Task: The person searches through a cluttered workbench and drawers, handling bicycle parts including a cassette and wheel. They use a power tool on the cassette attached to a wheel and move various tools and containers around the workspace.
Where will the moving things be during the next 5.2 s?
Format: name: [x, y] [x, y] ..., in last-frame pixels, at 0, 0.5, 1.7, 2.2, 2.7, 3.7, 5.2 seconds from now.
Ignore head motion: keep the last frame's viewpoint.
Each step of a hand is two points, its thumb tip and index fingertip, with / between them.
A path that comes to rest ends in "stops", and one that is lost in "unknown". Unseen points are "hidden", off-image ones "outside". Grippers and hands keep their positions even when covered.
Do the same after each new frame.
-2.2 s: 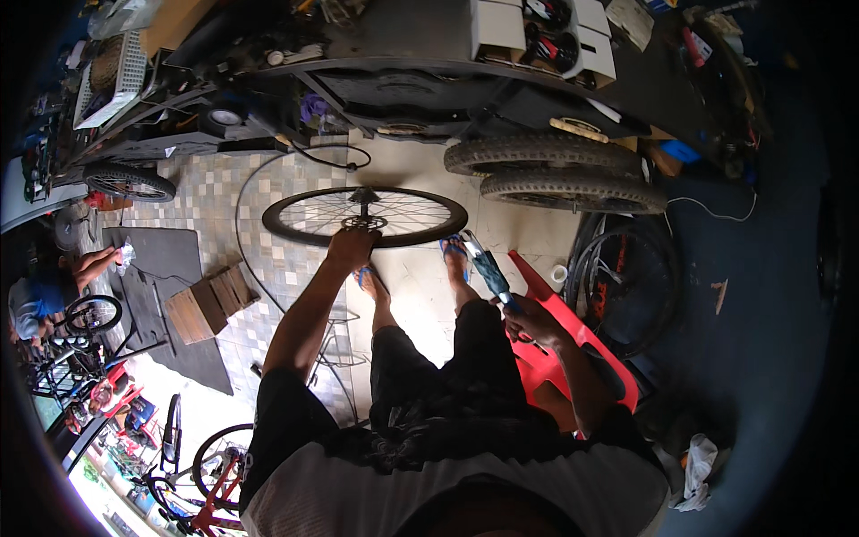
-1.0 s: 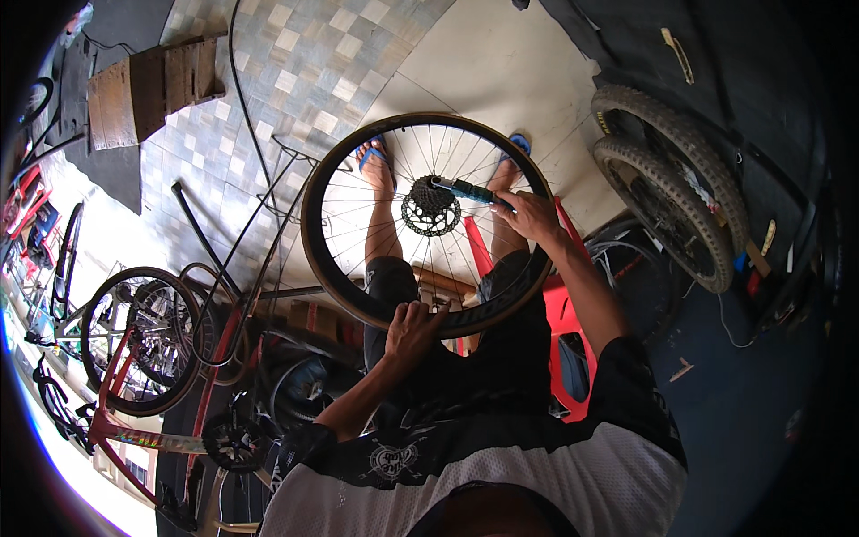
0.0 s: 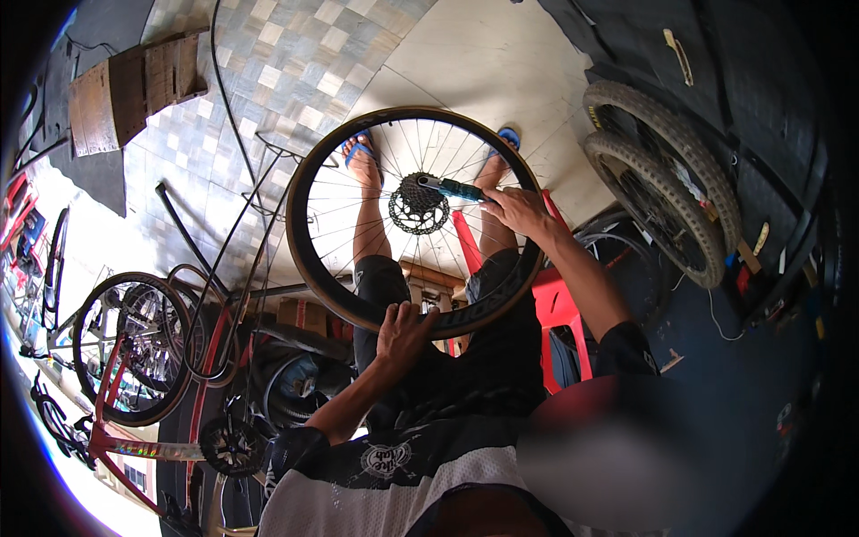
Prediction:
bicycle wheel with cassette: [415, 219] [419, 217] [418, 216] [418, 217] [418, 218] [416, 212] [477, 124]
left hand: [424, 329]/[436, 308] [421, 329]/[435, 309] [422, 331]/[435, 312] [423, 331]/[436, 313] [421, 330]/[434, 313] [418, 330]/[430, 311] [493, 220]/[489, 197]

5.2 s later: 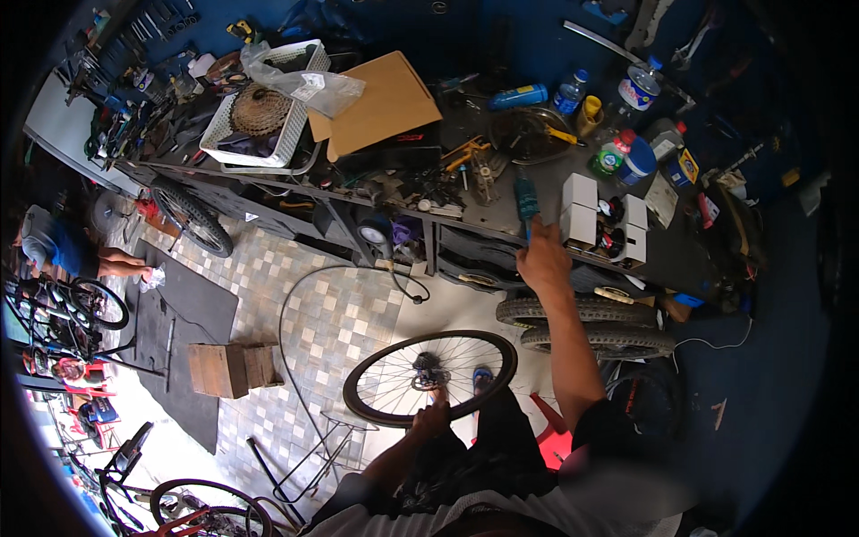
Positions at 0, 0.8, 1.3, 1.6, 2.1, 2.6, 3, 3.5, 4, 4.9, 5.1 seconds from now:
wrench with teal wrapped handle: [528, 204] [539, 189] stops
flat brown cardboard box: [378, 105] [378, 111] [372, 115] [342, 112] [316, 122] [313, 134] [311, 134] [307, 138] [305, 142] [313, 141] [317, 131]
slim metal hand tool: hidden hidden hidden hidden hidden hidden [395, 87] [397, 92] [408, 64] [386, 97] [388, 90]
left hand: [449, 421]/[444, 411] [318, 142]/[309, 148] [349, 116]/[335, 125] [310, 112]/[300, 119] [282, 118]/[271, 125] [282, 129]/[269, 137] [280, 131]/[262, 141] [270, 141]/[257, 150] [265, 145]/[249, 157] [267, 152]/[252, 161] [271, 142]/[259, 150]
right hand: [524, 251]/[540, 216] [441, 102]/[461, 105] [411, 104]/[426, 107] [378, 120]/[402, 119] [344, 134]/[376, 140] [401, 153]/[408, 161] [393, 106]/[406, 83] [392, 114]/[396, 87] [429, 92]/[421, 79] [418, 120]/[409, 119] [426, 109]/[419, 110]

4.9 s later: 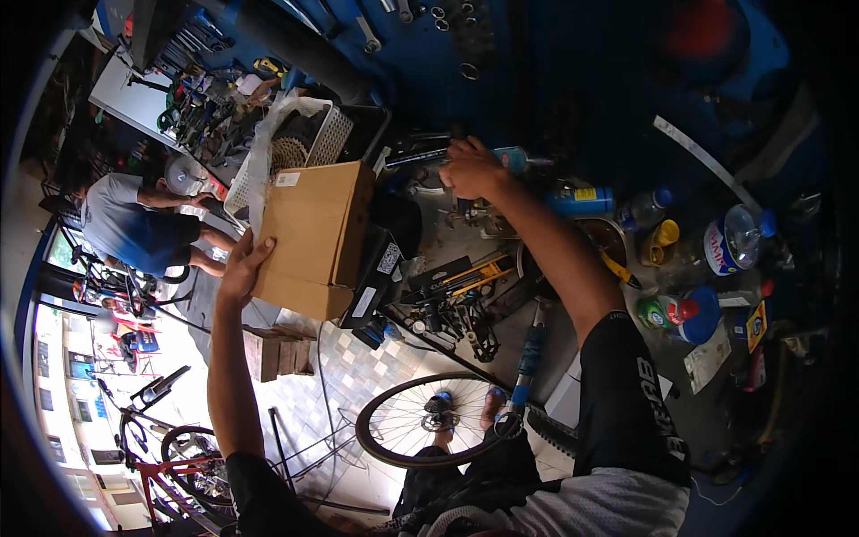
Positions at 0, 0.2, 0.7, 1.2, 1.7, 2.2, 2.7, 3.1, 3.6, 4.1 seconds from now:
flat brown cardboard box: [310, 238] [311, 232] [340, 225] [413, 143] [409, 158] stops
blue bottle with yellow label: [581, 201] [581, 201] [581, 201] [581, 201] [581, 201] [581, 201] [567, 200] [595, 170] [618, 146] [633, 159]
left hand: [270, 239]/[267, 230] [271, 233]/[272, 222] [298, 216]/[290, 202] [390, 142]/[354, 129] [349, 189]/[338, 181] [379, 259]/[364, 252] [511, 221]/[514, 213] [506, 215]/[529, 194] [486, 227]/[488, 224] [518, 189]/[539, 164]
right hand: [456, 189]/[446, 184] [465, 179]/[457, 178] [410, 199]/[434, 183] [477, 127]/[518, 104] [497, 156]/[513, 121] [593, 179]/[591, 170] [605, 210]/[579, 180] [611, 198]/[613, 155] [609, 169]/[630, 118] [617, 179]/[637, 142]

